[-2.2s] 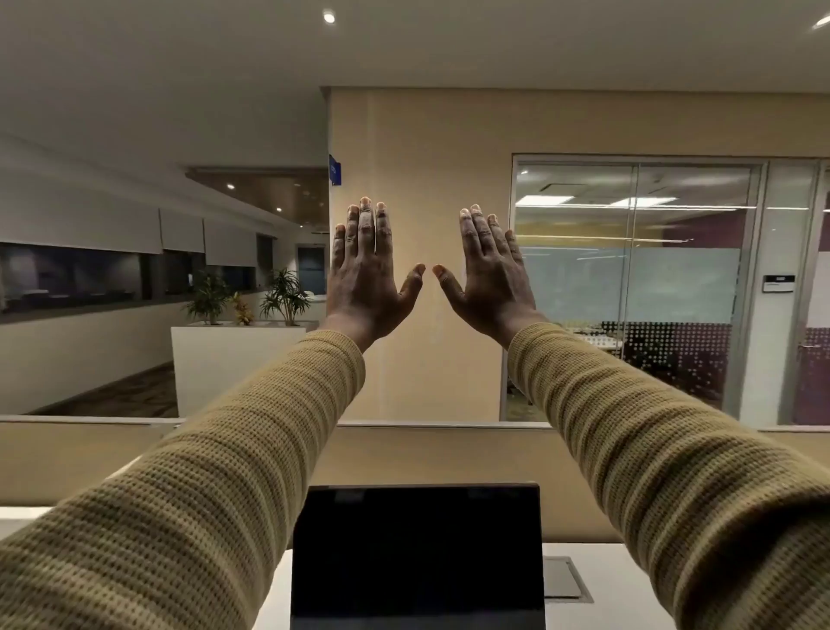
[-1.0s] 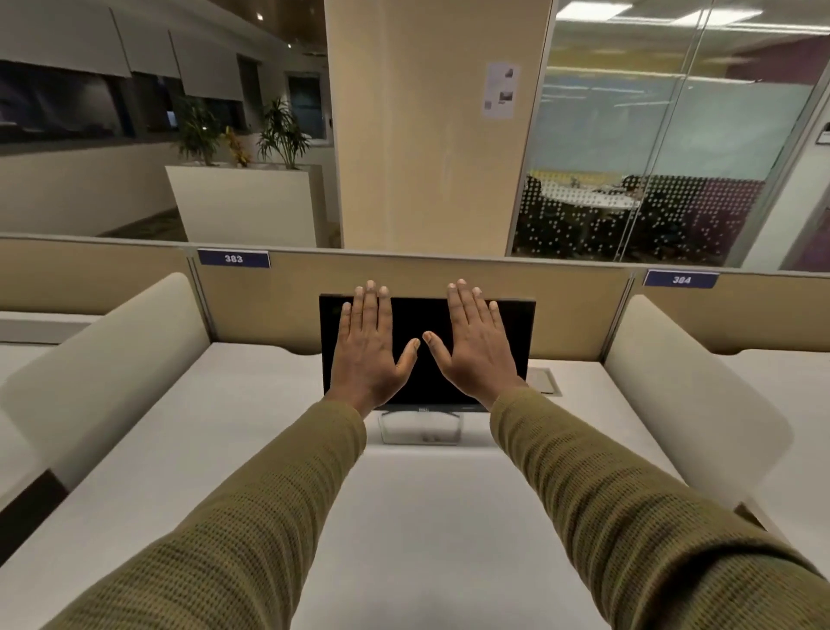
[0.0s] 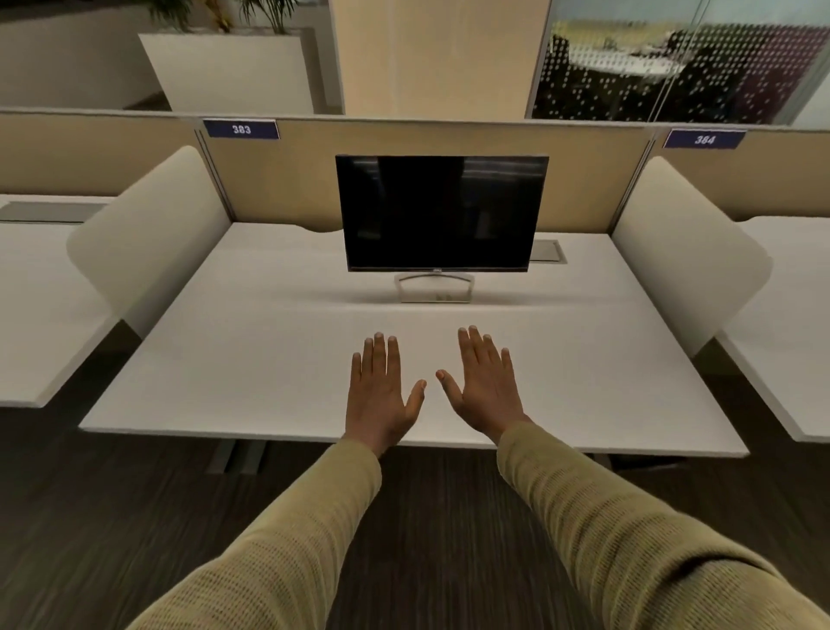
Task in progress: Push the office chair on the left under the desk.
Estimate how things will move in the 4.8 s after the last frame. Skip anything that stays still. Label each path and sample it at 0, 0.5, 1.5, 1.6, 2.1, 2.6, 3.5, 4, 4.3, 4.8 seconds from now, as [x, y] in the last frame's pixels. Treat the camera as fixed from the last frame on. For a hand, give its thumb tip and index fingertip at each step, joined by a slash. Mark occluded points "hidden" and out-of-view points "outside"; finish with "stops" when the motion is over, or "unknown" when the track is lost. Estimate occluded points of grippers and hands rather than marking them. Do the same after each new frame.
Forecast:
left hand: [422, 380]/[390, 337] [355, 459]/[325, 419] outside outside outside outside unknown
right hand: [441, 370]/[465, 329] [382, 432]/[409, 393] [262, 594]/[264, 528] outside/[230, 564] outside outside unknown

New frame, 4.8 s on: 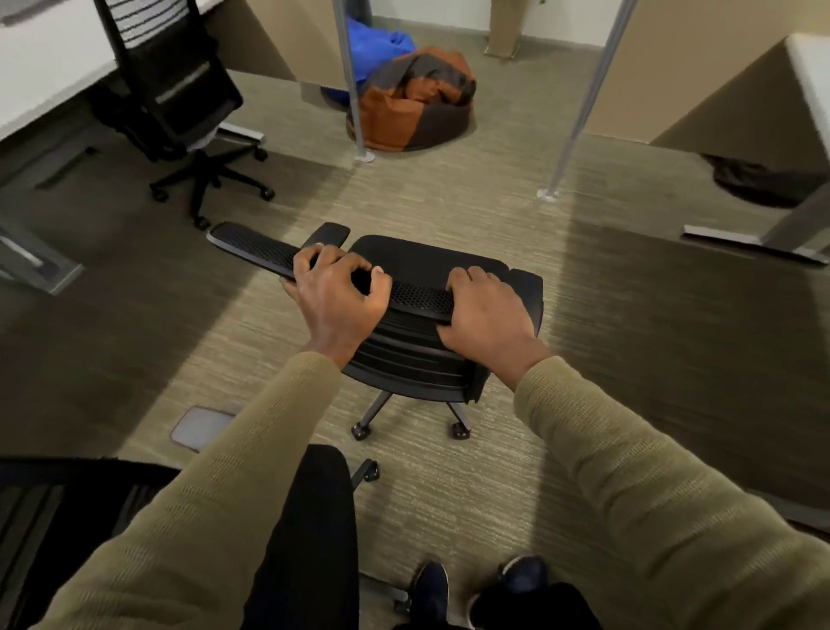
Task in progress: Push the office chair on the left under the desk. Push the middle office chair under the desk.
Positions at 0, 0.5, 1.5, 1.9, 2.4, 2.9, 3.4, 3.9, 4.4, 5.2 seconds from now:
black mesh-back office chair: [412, 322] [585, 245] [777, 145] [765, 118] [791, 97] [809, 70] [779, 89] [735, 284] stops
left hand: [377, 271]/[370, 278] [518, 217]/[508, 223] [732, 114]/[718, 124] [776, 79]/[764, 88] [816, 50]/[804, 63] [820, 26]/[811, 41] [823, 23]/[820, 29] [728, 134]/[749, 124] [601, 216]/[639, 216] [387, 354]/[421, 387]
right hand: [435, 319]/[453, 287] [562, 265]/[588, 243] [757, 158]/[786, 148] [790, 116]/[818, 112] outside [824, 63]/outside [826, 73]/outside [731, 162]/[792, 157] [584, 219]/[620, 234] [373, 340]/[360, 380]

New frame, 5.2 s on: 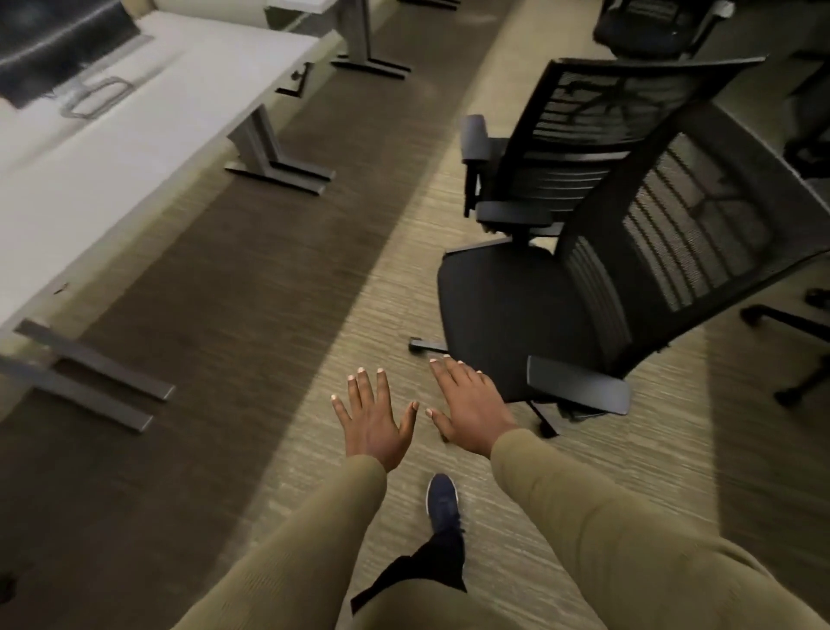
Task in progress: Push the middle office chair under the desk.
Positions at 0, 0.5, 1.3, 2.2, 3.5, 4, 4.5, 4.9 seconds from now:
black mesh-back office chair: [584, 292] [584, 292] [584, 292] [581, 278] [561, 282] [483, 293] [402, 297] [332, 282]
left hand: [413, 400]/[378, 371] [506, 324]/[471, 303] [658, 299]/[611, 286] [718, 230]/[693, 249] [753, 206]/[699, 220] [642, 215]/[589, 245] [489, 215]/[460, 254] [365, 202]/[338, 238]
right hand: [427, 406]/[435, 356] [531, 333]/[537, 301] [685, 274]/[670, 261] [754, 193]/[721, 196] [705, 192]/[687, 198] [593, 191]/[575, 196] [468, 195]/[465, 201] [366, 179]/[372, 187]

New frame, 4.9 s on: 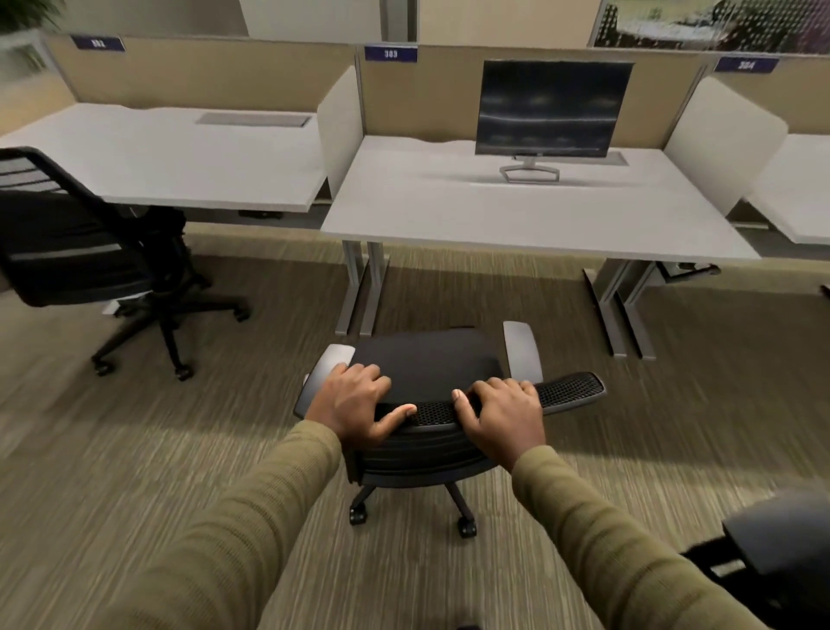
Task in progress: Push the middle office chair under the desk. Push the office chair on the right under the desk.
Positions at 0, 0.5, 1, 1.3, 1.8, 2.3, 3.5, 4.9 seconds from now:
black mesh-back office chair: [425, 409] [429, 339] [449, 317] [455, 311] [458, 308] [462, 299] stops
black mesh-back office chair: [772, 572] [772, 572] [772, 572] [772, 572] [772, 572] [772, 572] [772, 572] outside
left hand: [411, 399]/[376, 391] [417, 283]/[392, 285] [443, 227]/[420, 236] [454, 213]/[432, 224] [453, 207]/[434, 218] [467, 234]/[459, 212] outside outside
right hand: [458, 388]/[476, 401] [455, 283]/[467, 300] [475, 232]/[484, 248] [484, 220]/[490, 230] [479, 212]/[490, 216] [481, 239]/[501, 221] [818, 536]/outside unknown

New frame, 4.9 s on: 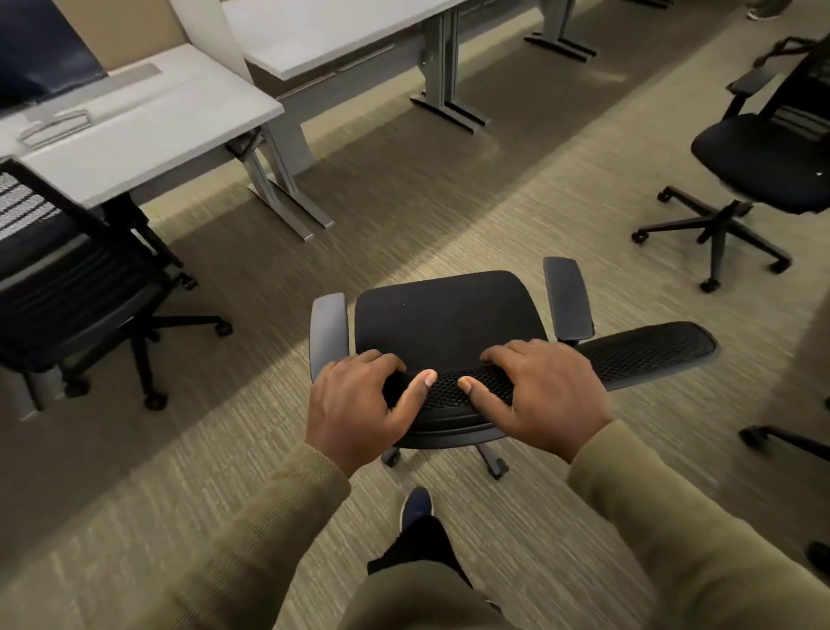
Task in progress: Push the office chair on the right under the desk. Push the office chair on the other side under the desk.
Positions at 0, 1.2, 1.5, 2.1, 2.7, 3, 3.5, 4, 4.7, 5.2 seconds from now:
black mesh-back office chair: [454, 364] [501, 129] [507, 88] [482, 33] [428, 4] outside outside outside outside outside
left hand: [428, 367]/[405, 380] [493, 134]/[470, 164] [492, 85]/[470, 119] [455, 26]/[440, 60] outside/[413, 18] outside/[404, 3] outside outside [312, 35]/[281, 36] [234, 94]/[197, 102]
right hand: [464, 374]/[488, 363] [507, 132]/[513, 144] [513, 84]/[517, 101] [481, 28]/[481, 44] outside/[443, 1] outside outside outside [308, 23]/[303, 23] [232, 77]/[215, 85]

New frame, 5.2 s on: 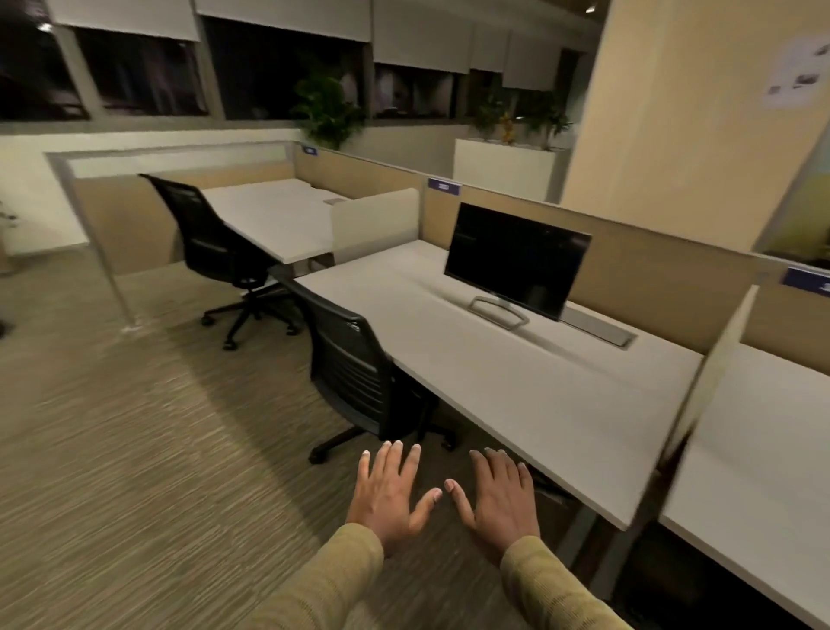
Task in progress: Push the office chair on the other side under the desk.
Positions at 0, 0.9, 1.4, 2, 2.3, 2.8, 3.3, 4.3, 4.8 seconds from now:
left hand: [434, 488]/[414, 441] [301, 370]/[280, 354] [228, 347]/[211, 336] [148, 303]/[136, 300] [140, 283]/[129, 280] [139, 250]/[129, 247] [126, 224]/[122, 223] [156, 173]/[156, 171] [152, 179]/[154, 189]
right hand: [451, 479]/[471, 449] [312, 370]/[328, 362] [227, 334]/[250, 331] [149, 295]/[173, 294] [142, 273]/[163, 275] [142, 239]/[161, 243] [131, 211]/[151, 213] [173, 188]/[189, 191] [174, 199]/[187, 196]

